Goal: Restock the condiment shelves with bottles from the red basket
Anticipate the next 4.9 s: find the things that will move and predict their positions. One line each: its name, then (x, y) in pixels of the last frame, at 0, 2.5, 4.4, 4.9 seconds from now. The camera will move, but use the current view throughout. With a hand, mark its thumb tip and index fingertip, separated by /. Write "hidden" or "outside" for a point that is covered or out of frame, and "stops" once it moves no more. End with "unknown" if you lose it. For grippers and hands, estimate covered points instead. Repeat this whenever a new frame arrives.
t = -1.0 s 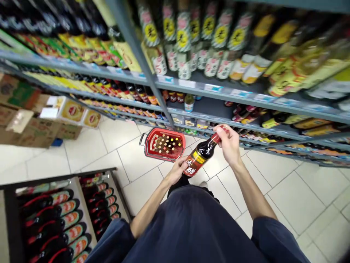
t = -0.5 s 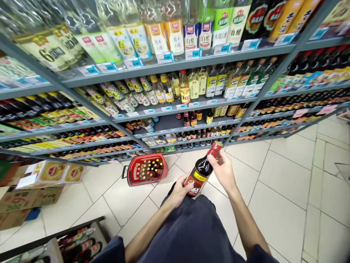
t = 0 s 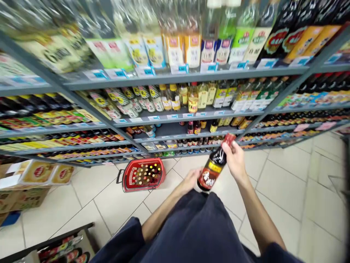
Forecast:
dark vinegar bottle with red neck: (215, 164) outside outside outside
left hand: (197, 169)/(210, 169) outside unknown
right hand: (221, 143)/(221, 144) outside outside outside

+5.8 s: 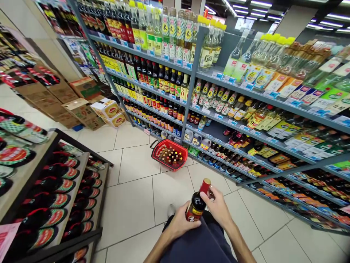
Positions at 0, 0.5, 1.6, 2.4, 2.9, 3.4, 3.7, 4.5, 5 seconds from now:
dark vinegar bottle with red neck: (198, 202) (198, 139) (190, 116) (189, 116) (189, 116) (190, 116) (190, 116) hidden hidden
dark vinegar bottle with red neck: hidden hidden hidden hidden hidden hidden hidden (172, 157) (171, 148)
left hand: (200, 224)/(199, 208) (197, 150)/(196, 143) (182, 144)/(184, 147) (183, 136)/(184, 139) (186, 124)/(186, 124) (188, 122)/(187, 121) (189, 123)/(187, 121) (152, 174)/(152, 181) (152, 158)/(152, 162)
right hand: (201, 191)/(202, 194) (199, 128)/(202, 131) (190, 114)/(192, 115) (190, 120)/(191, 120) (189, 124)/(190, 126) (188, 121)/(190, 119) (188, 121)/(191, 119) (170, 156)/(172, 156) (172, 149)/(174, 149)

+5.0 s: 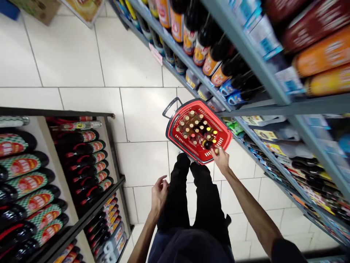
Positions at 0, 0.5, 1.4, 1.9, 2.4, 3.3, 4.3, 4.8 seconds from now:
dark vinegar bottle with red neck: (209, 145) outside outside outside outside outside outside outside

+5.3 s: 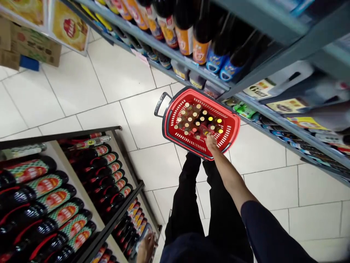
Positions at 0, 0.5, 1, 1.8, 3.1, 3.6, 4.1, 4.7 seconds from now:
clear bottle with yellow label and gold cap: (208, 136) (226, 158) hidden hidden hidden hidden hidden hidden
left hand: (157, 230)/(161, 238) (163, 200)/(168, 190) unknown
right hand: (206, 138)/(210, 133) (238, 174)/(242, 168) unknown

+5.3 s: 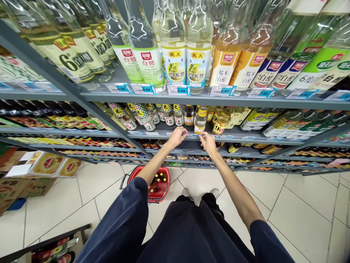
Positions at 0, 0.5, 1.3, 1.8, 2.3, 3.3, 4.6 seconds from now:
pale bottle with blue label and yellow cap: hidden hidden (159, 175) (159, 175) (158, 176) (186, 172) (163, 177)
left hand: (187, 134)/(188, 135) (187, 134)/(188, 136) (149, 236)/(146, 240) (140, 213)/(143, 214) (157, 178)/(157, 175) (191, 191)/(185, 170) (162, 203)/(166, 184)
right hand: (199, 136)/(199, 136) (198, 136)/(197, 135) (179, 190)/(179, 192) (159, 178)/(161, 176) (157, 176)/(158, 174) (181, 158)/(185, 159) (160, 188)/(167, 168)

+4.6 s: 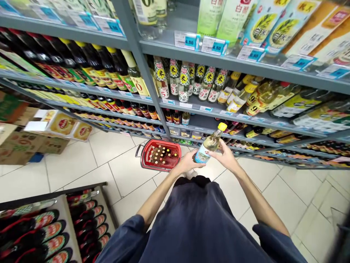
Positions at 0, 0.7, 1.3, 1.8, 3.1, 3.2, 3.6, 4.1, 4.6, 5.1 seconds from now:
pale bottle with blue label and yellow cap: (209, 145) (202, 132) (196, 120) (195, 116) stops
left hand: (206, 166)/(205, 152) (198, 136)/(195, 128) (185, 127)/(182, 122) (187, 126)/(187, 124) (181, 125)/(180, 126) (182, 125)/(180, 126) (182, 126)/(180, 126) (182, 125)/(181, 125) (182, 125)/(181, 126) (186, 123)/(183, 118)
right hand: (209, 153)/(212, 138) (196, 136)/(199, 128) (191, 127)/(196, 119) (191, 126)/(194, 120) (186, 126)/(186, 126) (186, 126)/(186, 126) (186, 127)/(186, 127) (187, 128)/(187, 127) (187, 127)/(187, 127) (192, 127)/(196, 123)

